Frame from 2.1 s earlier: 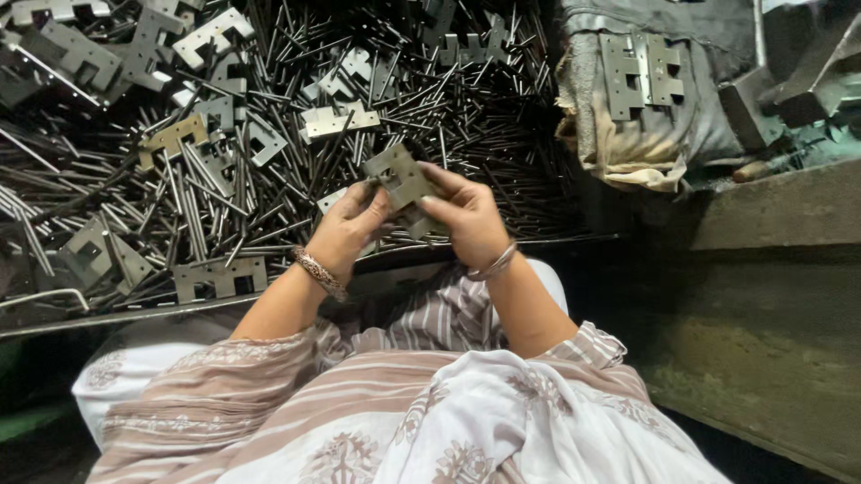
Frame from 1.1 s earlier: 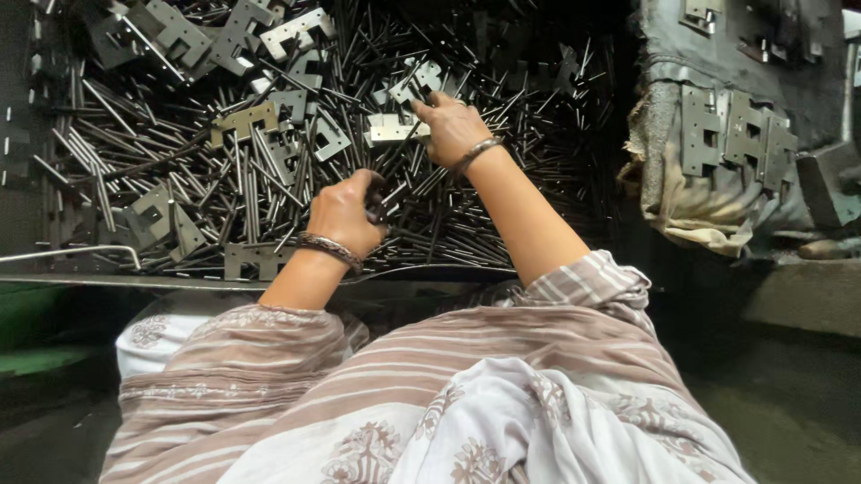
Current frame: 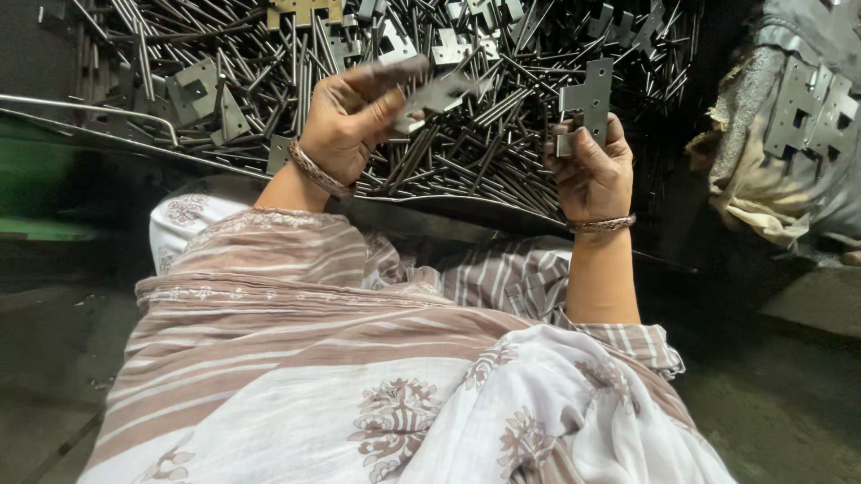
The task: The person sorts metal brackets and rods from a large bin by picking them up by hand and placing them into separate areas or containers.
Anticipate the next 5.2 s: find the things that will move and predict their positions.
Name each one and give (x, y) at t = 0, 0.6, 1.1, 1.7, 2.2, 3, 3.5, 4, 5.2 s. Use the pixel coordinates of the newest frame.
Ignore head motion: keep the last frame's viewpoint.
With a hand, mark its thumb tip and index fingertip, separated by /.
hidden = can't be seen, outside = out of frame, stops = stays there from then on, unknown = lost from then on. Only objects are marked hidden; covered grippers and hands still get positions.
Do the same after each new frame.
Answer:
notched steel hinge plate: (433, 98) (514, 121) (493, 99) (464, 63) (479, 120) (436, 190) (420, 207) (447, 205) (704, 139)
notched steel hinge plate: (587, 105) (716, 86) (731, 58) (629, 54) (488, 108) (439, 174) (433, 188) (463, 178) (711, 129)
thin steel rod: hidden hidden hidden (452, 105) (445, 124) (434, 152) (455, 172) (473, 154) hidden
notched steel hinge plate: (280, 155) (280, 155) (280, 155) (280, 155) (280, 155) (280, 155) (280, 155) (280, 155) (352, 178)
left hand: (401, 94)/(411, 67) (469, 135)/(480, 106) (442, 135)/(465, 99) (456, 111)/(472, 81) (492, 147)/(486, 139) (382, 131)/(456, 136) (388, 121)/(451, 113) (432, 138)/(458, 145) (340, 164)/(328, 142)
right hand: (583, 129)/(590, 116) (685, 131)/(696, 114) (711, 123)/(725, 117) (618, 119)/(637, 98) (504, 172)/(510, 124) (465, 198)/(457, 167) (464, 182)/(456, 151) (471, 176)/(475, 153) (684, 164)/(684, 145)

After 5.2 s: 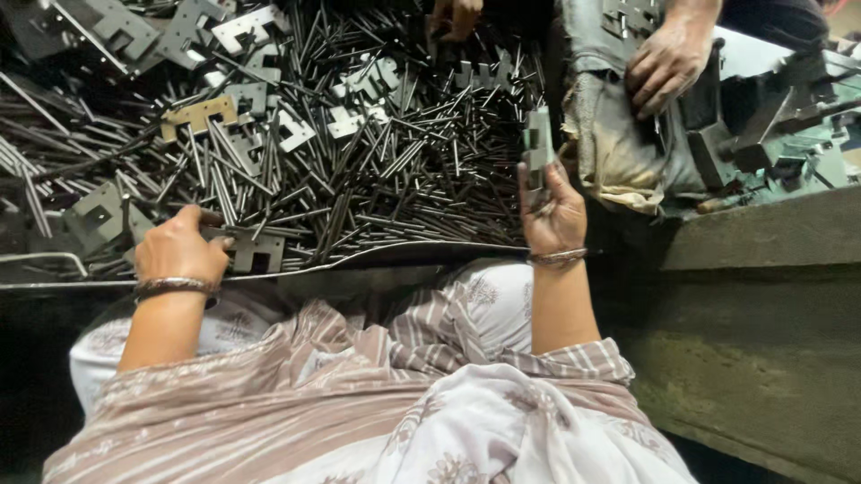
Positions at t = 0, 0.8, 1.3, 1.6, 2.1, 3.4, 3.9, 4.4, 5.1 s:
notched steel hinge plate: (537, 151) (682, 103) (660, 133) (660, 133) hidden hidden hidden hidden hidden
notched steel hinge plate: (540, 141) (682, 100) (660, 133) (660, 133) hidden hidden hidden hidden hidden
notched steel hinge plate: (249, 250) (286, 211) (219, 212) (345, 217) (291, 226) (269, 232) (272, 233) (270, 239) (258, 223)
notched steel hinge plate: hidden hidden hidden hidden hidden (332, 88) (332, 88) (352, 82) (410, 161)
notched steel hinge plate: hidden hidden hidden hidden hidden hidden (356, 181) (350, 208) (350, 208)
left hand: (232, 239)/(215, 220) (309, 209)/(303, 199) (203, 176)/(226, 155) (337, 228)/(336, 217) (284, 235)/(289, 212) (284, 237)/(282, 201) (288, 241)/(285, 205) (289, 228)/(296, 209) (274, 226)/(274, 198)
right hand: (553, 166)/(549, 150) (678, 130)/(690, 103) (412, 121)/(389, 82) (364, 146)/(348, 60) (363, 143)/(359, 72) (396, 86)/(385, 29) (421, 227)/(373, 192) (357, 93)/(384, 90) (441, 155)/(428, 148)

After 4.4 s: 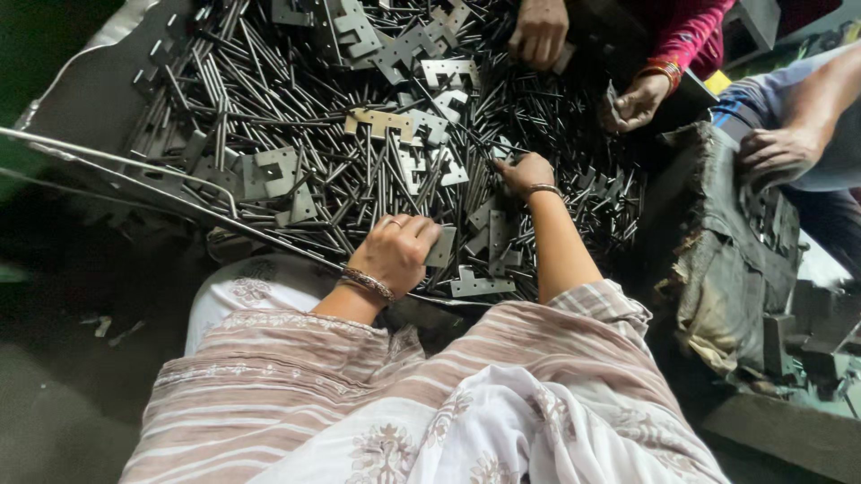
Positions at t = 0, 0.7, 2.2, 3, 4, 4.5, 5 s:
notched steel hinge plate: (440, 246) (427, 230) (803, 274) (734, 273) hidden hidden hidden
notched steel hinge plate: (504, 153) (549, 233) (790, 273) (734, 273) hidden hidden hidden
notched steel hinge plate: (272, 172) (272, 172) (273, 178) (375, 181) (388, 183) (458, 261) (509, 264)
notched steel hinge plate: (500, 239) (500, 239) (500, 239) (450, 245) (562, 293) (471, 270) (514, 265)
bunch of steel hinge plates: hidden hidden hidden (230, 180) (230, 180) (230, 180) (230, 157)
left hand: (419, 242)/(432, 230) (404, 235)/(419, 214) (294, 217)/(273, 159) (340, 145)/(366, 146) (409, 172)/(415, 174) (461, 266)/(459, 237) (205, 203)/(231, 134)
right hand: (492, 161)/(511, 167) (549, 237)/(541, 226) (711, 277)/(756, 255) (431, 270)/(440, 209) (573, 262)/(555, 236) (473, 274)/(477, 235) (517, 273)/(507, 244)

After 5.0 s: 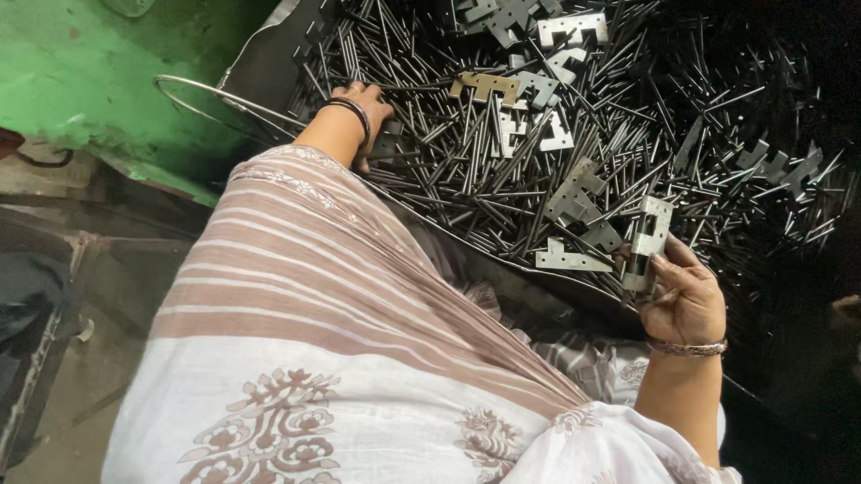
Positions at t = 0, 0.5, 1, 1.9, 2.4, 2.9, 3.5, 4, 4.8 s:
notched steel hinge plate: (646, 245) (658, 244) (668, 239) outside outside hidden hidden hidden hidden
notched steel hinge plate: (650, 242) (659, 244) (671, 239) outside outside hidden hidden hidden hidden
bunch of steel hinge plates: (385, 132) (389, 139) (458, 108) (558, 166) stops
notched steel hinge plate: hidden hidden hidden (625, 162) (585, 111) (570, 146) (575, 196) (586, 211) (607, 241)
notched steel hinge plate: (601, 235) (601, 235) (601, 235) (601, 235) (601, 235) (594, 228) (628, 184) (728, 263) (609, 225)
left hand: (363, 172)/(387, 115) (378, 172)/(384, 140) (445, 119)/(438, 61) (536, 171)/(530, 153) (504, 93)/(509, 94) (548, 171)/(552, 150) (548, 217)/(550, 196) (557, 236)/(560, 235) (581, 184)/(606, 196)
right hand: (657, 260)/(649, 227) (671, 257)/(663, 228) (683, 252)/(676, 222) outside (677, 224)/(700, 204) (596, 224)/(615, 199) (627, 197)/(636, 187) (733, 258)/(739, 255) (599, 249)/(627, 204)

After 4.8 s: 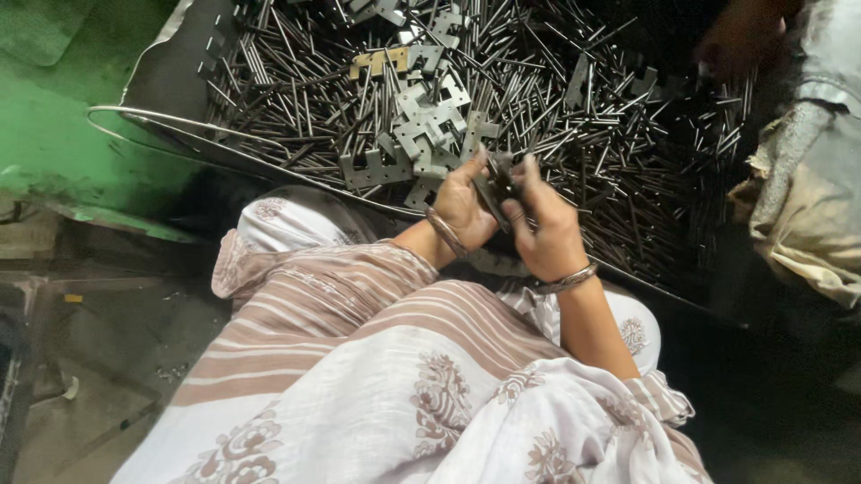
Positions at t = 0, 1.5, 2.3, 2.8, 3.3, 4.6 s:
notched steel hinge plate: (490, 199) outside outside hidden hidden hidden
notched steel hinge plate: (502, 181) outside outside hidden hidden hidden
notched steel hinge plate: hidden (503, 182) (665, 164) (600, 168) (552, 161) (852, 152)
notched steel hinge plate: hidden (415, 91) (560, 112) (478, 142) (542, 171) (852, 152)
notched steel hinge plate: (374, 168) (374, 168) (374, 168) (374, 168) (374, 168) (465, 103)
notched steel hinge plate: (579, 81) (579, 81) (579, 81) (579, 81) (579, 81) (609, 83)
left hand: (483, 145)/(510, 153) (420, 40)/(432, 53) (548, 101)/(551, 96) (472, 111)/(482, 109) (557, 175)/(549, 156) (482, 111)/(492, 94)
right hand: (513, 207)/(526, 158) (534, 191)/(529, 184) (679, 193)/(678, 180) (607, 199)/(620, 167) (568, 188)/(577, 157) (612, 99)/(618, 73)

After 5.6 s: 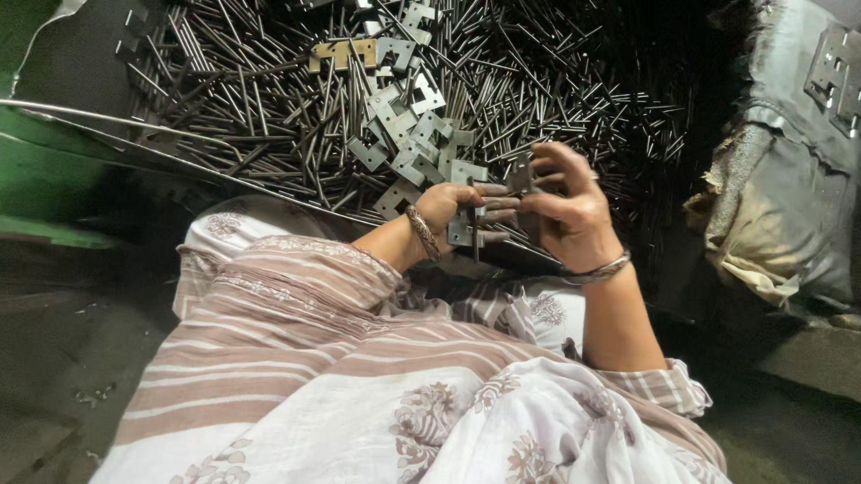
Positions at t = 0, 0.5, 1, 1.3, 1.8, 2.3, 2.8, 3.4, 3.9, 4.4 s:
notched steel hinge plate: (465, 204) (590, 170) (828, 173) (819, 186) (819, 186) (819, 186) hidden hidden hidden hidden
notched steel hinge plate: (525, 186) (593, 167) (828, 173) (819, 186) (819, 186) (819, 186) hidden hidden hidden hidden
notched steel hinge plate: hidden hidden (409, 112) (404, 119) (422, 137) (469, 130) (490, 168) (448, 192) (481, 165) outside
notched steel hinge plate: hidden hidden (452, 161) (453, 153) (526, 139) (582, 168) (594, 195) (564, 201) (492, 171) outside
left hand: (482, 184)/(498, 189) (500, 188)/(494, 144) (421, 152)/(414, 109) (403, 143)/(400, 105) (409, 114)/(424, 123) (497, 152)/(504, 121) (477, 184)/(503, 156) (472, 182)/(477, 161) (497, 164)/(503, 167) (413, 119)/(375, 69)
right hand: (526, 209)/(519, 200) (608, 179)/(602, 145) (797, 178)/(829, 144) (460, 167)/(466, 102) (557, 135)/(568, 126) (568, 188)/(579, 165) (587, 203)/(598, 180) (562, 204)/(570, 181) (509, 210)/(513, 167) (818, 179)/(859, 152)

